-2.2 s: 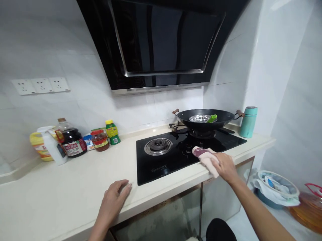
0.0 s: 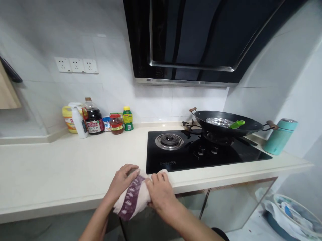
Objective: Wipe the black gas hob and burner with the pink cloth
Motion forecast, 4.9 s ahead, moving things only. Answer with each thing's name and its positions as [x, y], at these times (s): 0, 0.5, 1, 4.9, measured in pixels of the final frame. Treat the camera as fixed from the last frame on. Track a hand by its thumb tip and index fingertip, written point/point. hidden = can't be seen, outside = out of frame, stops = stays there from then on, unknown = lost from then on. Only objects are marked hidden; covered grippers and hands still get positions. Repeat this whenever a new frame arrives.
pink cloth with purple pattern: [137, 196] [141, 192] [149, 191] hidden
left hand: [137, 171]/[138, 171] [151, 199]/[157, 181] [160, 193]/[167, 178] unknown
right hand: [148, 205]/[147, 181] [158, 202]/[152, 182] [185, 166]/[185, 159] [187, 162]/[186, 155]

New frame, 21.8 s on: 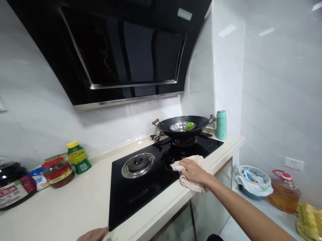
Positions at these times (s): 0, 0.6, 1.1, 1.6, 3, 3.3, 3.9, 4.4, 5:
pink cloth with purple pattern: [193, 171] [197, 166] [192, 174] [185, 180] [152, 178] [147, 178] [153, 171] [164, 152] [152, 150]
right hand: [183, 170]/[178, 168] [185, 160]/[183, 158] [181, 166]/[181, 165] [174, 174]/[174, 173] [196, 159]/[194, 162] [193, 158]/[192, 159] stops

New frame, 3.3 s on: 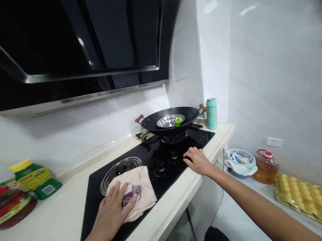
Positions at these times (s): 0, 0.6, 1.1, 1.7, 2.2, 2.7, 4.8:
pink cloth with purple pattern: [133, 192] [139, 182] [152, 155] [139, 153] [126, 160] [110, 169] [159, 196]
left hand: [130, 203]/[130, 188] [140, 190]/[140, 177] [157, 156]/[157, 152] [143, 152]/[140, 149] unknown
right hand: [185, 159]/[184, 159] [185, 160]/[184, 157] [185, 160]/[183, 158] [185, 160]/[184, 158] [187, 159]/[184, 159] [187, 160]/[185, 159] [155, 225]/[146, 194]

